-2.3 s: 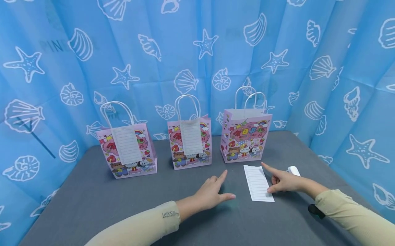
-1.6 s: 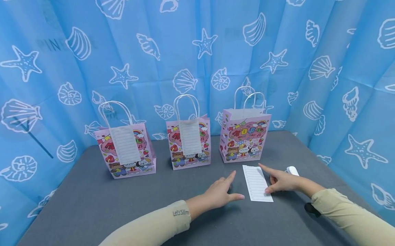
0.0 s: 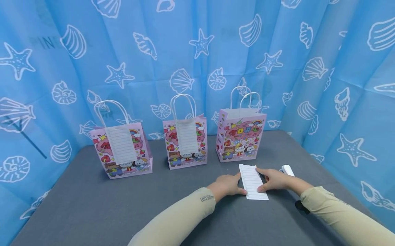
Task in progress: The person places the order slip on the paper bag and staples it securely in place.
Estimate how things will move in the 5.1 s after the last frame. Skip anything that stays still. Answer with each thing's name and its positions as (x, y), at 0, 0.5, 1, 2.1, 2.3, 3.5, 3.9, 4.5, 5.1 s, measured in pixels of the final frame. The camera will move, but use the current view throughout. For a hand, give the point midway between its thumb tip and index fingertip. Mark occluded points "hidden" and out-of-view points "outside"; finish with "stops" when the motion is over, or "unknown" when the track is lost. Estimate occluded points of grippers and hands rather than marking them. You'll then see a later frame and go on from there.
white lined order slip: (253, 182) (253, 184) (251, 182) (255, 159) (254, 155) (247, 136) (242, 133) (239, 134) (239, 134)
left hand: (247, 183) (250, 184) (249, 181) (238, 153) (236, 141) (240, 110) (241, 113) (237, 118) (236, 120)
right hand: (260, 179) (258, 181) (258, 176) (264, 147) (264, 143) (258, 126) (261, 114) (251, 118) (253, 116)

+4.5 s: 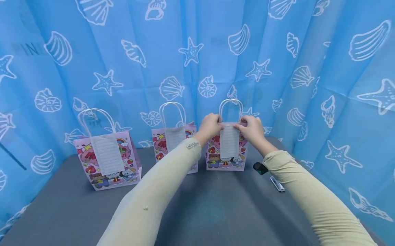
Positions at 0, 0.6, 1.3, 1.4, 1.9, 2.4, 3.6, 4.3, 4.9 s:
small white stapler: (278, 184) (278, 184) (278, 184) (277, 181) (277, 182) (277, 180) (275, 154) (271, 142) (258, 129)

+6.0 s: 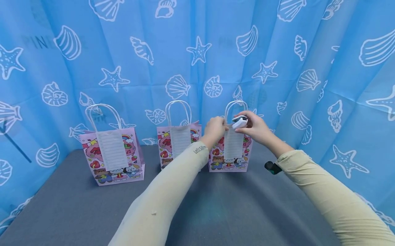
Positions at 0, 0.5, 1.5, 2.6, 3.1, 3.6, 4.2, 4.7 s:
small white stapler: (240, 122) (236, 122) (236, 124) (273, 120) (279, 140) (282, 161) (271, 176) (261, 181)
left hand: (231, 129) (231, 129) (232, 129) (225, 119) (191, 131) (158, 147) (135, 161) (118, 170)
right hand: (240, 122) (236, 125) (236, 127) (273, 117) (281, 137) (284, 155) (274, 170) (265, 176)

